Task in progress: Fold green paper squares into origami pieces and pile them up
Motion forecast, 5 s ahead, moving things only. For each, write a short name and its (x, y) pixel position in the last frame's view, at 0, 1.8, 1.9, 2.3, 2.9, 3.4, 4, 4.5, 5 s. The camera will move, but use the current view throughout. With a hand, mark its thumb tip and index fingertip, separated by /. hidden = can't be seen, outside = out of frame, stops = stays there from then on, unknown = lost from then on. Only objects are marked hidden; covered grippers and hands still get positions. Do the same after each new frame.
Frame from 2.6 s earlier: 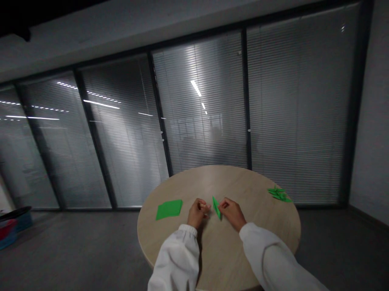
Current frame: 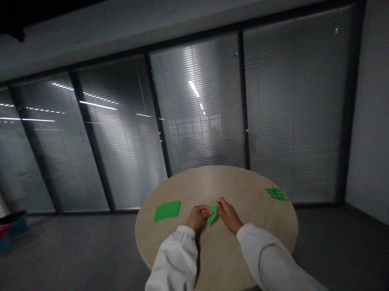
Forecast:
right hand: (216, 204)/(216, 207) (216, 207)/(215, 209) (217, 208)/(214, 201) (212, 213)/(211, 211) (212, 213)/(213, 211) (214, 209)/(213, 210) stops

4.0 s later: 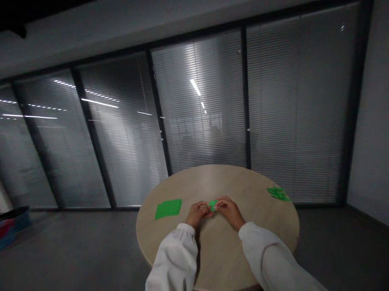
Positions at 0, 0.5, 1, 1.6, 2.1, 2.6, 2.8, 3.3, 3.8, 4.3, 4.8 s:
green folded origami paper: (213, 205) (213, 205) (214, 207) (214, 206) (212, 211) (215, 213) (215, 214) (214, 214) (214, 215) (213, 214) (210, 211)
left hand: (213, 208)/(210, 207) (213, 208)/(210, 207) (216, 212)/(211, 209) (214, 211)/(210, 205) (217, 215)/(214, 211) (215, 211)/(214, 214) (215, 210)/(214, 214) (214, 211)/(213, 215) (214, 212)/(213, 214) (212, 213)/(213, 213) (209, 204)/(211, 208)

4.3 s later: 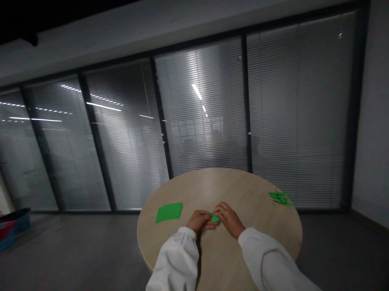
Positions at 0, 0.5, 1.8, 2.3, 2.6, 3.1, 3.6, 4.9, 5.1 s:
left hand: (213, 217)/(214, 217) (211, 208)/(212, 212) (214, 212)/(212, 216) (216, 213)/(212, 217) (215, 212)/(214, 213) (214, 212)/(210, 207) (214, 211)/(214, 210) (213, 211)/(211, 213) (212, 211)/(211, 213)
right hand: (217, 212)/(214, 216) (217, 213)/(209, 214) (217, 211)/(216, 216) (217, 212)/(216, 214) (217, 210)/(214, 209) (216, 210)/(211, 208) (216, 208)/(212, 209) (216, 210)/(215, 213) (216, 210)/(215, 215)

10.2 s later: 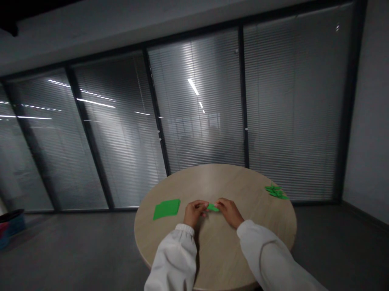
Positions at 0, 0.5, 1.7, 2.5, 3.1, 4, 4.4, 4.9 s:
left hand: (209, 204)/(209, 205) (211, 206)/(206, 195) (213, 211)/(208, 212) (211, 211)/(210, 208) (210, 208)/(209, 200) (212, 206)/(210, 201) (211, 207)/(210, 203) (209, 205)/(209, 208)

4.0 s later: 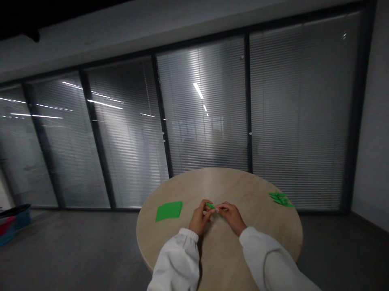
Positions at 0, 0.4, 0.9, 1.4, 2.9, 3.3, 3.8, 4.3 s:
green folded origami paper: (211, 207) (212, 207) (215, 212) stops
left hand: (214, 210)/(213, 205) (214, 211)/(213, 207) (212, 209)/(211, 212) (209, 206)/(209, 211) (212, 210)/(212, 212) (212, 211)/(213, 213) (214, 213)/(210, 203) (213, 213)/(211, 207)

